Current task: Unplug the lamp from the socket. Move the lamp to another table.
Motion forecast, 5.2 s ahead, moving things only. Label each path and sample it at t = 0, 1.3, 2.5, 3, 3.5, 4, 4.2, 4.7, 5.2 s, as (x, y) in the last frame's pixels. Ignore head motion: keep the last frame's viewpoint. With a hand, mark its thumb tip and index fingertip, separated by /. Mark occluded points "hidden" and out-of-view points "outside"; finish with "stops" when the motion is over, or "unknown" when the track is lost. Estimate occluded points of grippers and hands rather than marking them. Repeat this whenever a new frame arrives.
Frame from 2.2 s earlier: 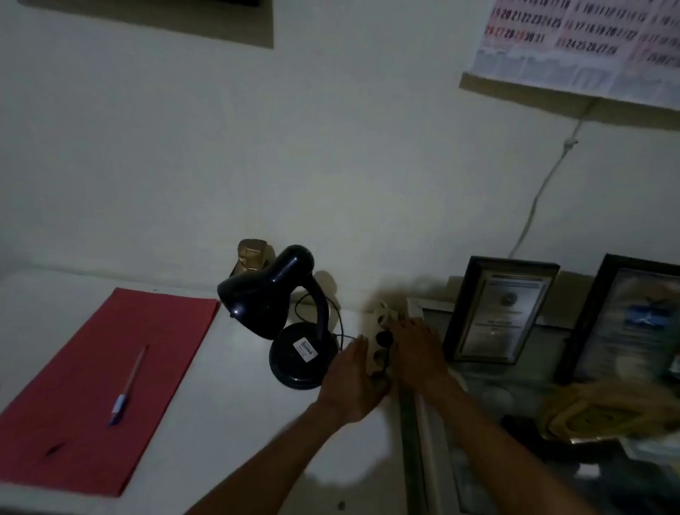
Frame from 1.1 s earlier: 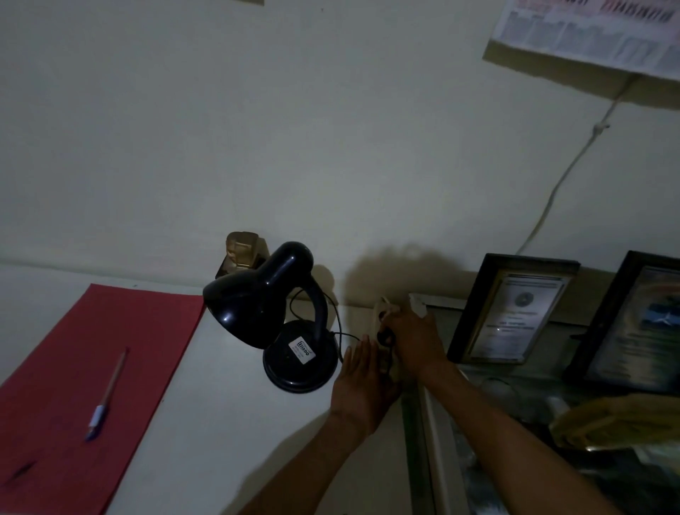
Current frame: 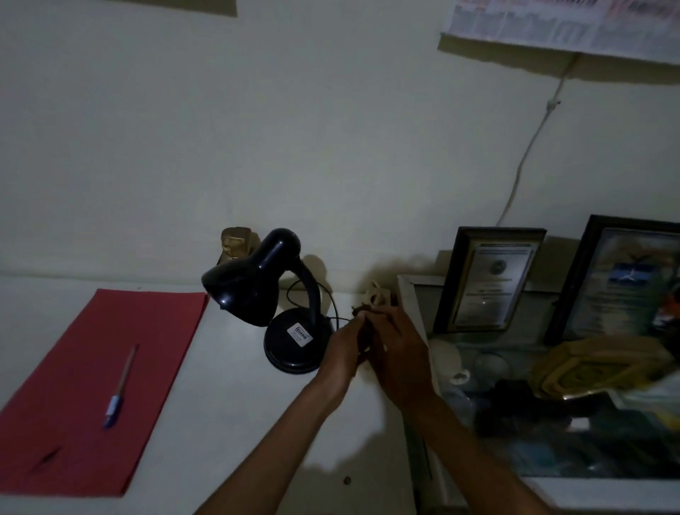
black gooseneck desk lamp: (266, 282) (263, 284) (242, 286) (252, 314) (257, 274) (366, 341) outside hidden hidden
black lamp plug: (364, 331) (283, 338) (284, 352) (283, 369) (286, 358) (386, 471) outside hidden hidden
left hand: (363, 317)/(381, 320) (290, 337)/(288, 322) (298, 348)/(299, 329) (295, 372)/(293, 350) (300, 362)/(298, 334) (409, 484)/(400, 430) outside unknown
right hand: (372, 339)/(366, 316) (284, 376)/(317, 308) (281, 377)/(306, 325) (273, 396)/(307, 342) (277, 386)/(314, 327) (370, 509)/(421, 419) outside unknown

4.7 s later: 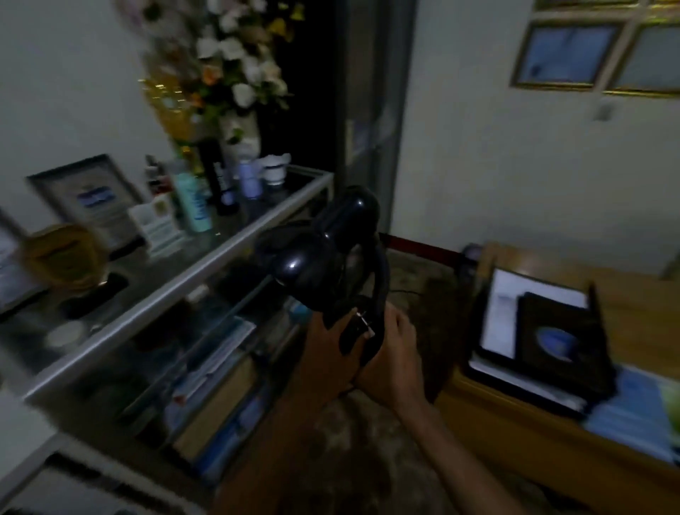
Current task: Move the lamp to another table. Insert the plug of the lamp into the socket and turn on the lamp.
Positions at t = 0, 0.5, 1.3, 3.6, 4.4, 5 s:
black gooseneck desk lamp: (331, 257) (499, 198) outside outside outside outside
black lamp plug: (354, 329) (507, 280) outside outside outside outside
left hand: (369, 327)/(356, 307) (521, 283)/(516, 260) outside outside outside outside
right hand: (350, 341)/(375, 300) (500, 289)/(538, 257) outside outside outside outside

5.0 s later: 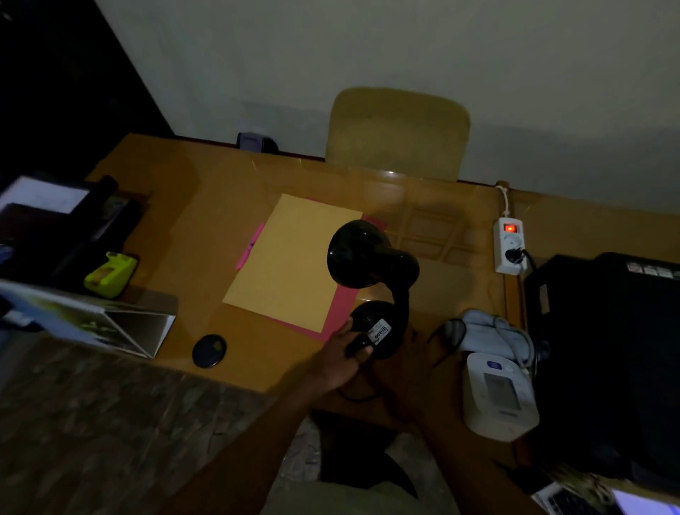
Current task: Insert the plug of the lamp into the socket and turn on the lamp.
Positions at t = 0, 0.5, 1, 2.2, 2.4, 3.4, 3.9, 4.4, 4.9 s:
black lamp plug: (358, 343) (410, 359) (495, 221) (521, 231) (521, 234) (516, 236) stops
left hand: (370, 348)/(366, 331) (434, 368)/(435, 365) (506, 227)/(502, 202) (515, 263)/(502, 240) (515, 266)/(498, 242) (510, 275)/(497, 247) (490, 275)/(477, 249) (410, 376)/(409, 344) (375, 364)/(359, 315)
right hand: (372, 346)/(402, 317) (430, 361)/(423, 348) (512, 223)/(496, 232) (519, 234)/(522, 234) (518, 234)/(519, 232) (513, 237)/(516, 237) (486, 233)/(484, 223) (419, 337)/(407, 309) (376, 366)/(396, 336)

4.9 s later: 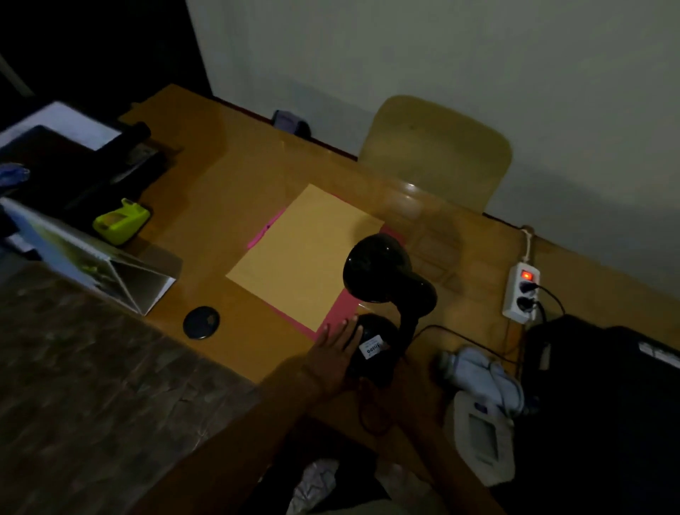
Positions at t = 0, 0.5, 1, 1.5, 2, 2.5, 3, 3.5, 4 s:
black gooseneck desk lamp: (391, 291) (388, 314) stops
left hand: (363, 377)/(359, 324) (337, 387)/(341, 332) (307, 340)/(306, 308) (308, 343)/(306, 311) (292, 357)/(291, 321) (287, 367)/(281, 330) stops
right hand: (365, 381)/(390, 356) (363, 402)/(391, 384) (331, 376)/(358, 341) (340, 378)/(359, 341) (342, 378)/(360, 346) (347, 383)/(363, 364) (342, 383)/(361, 352) unknown

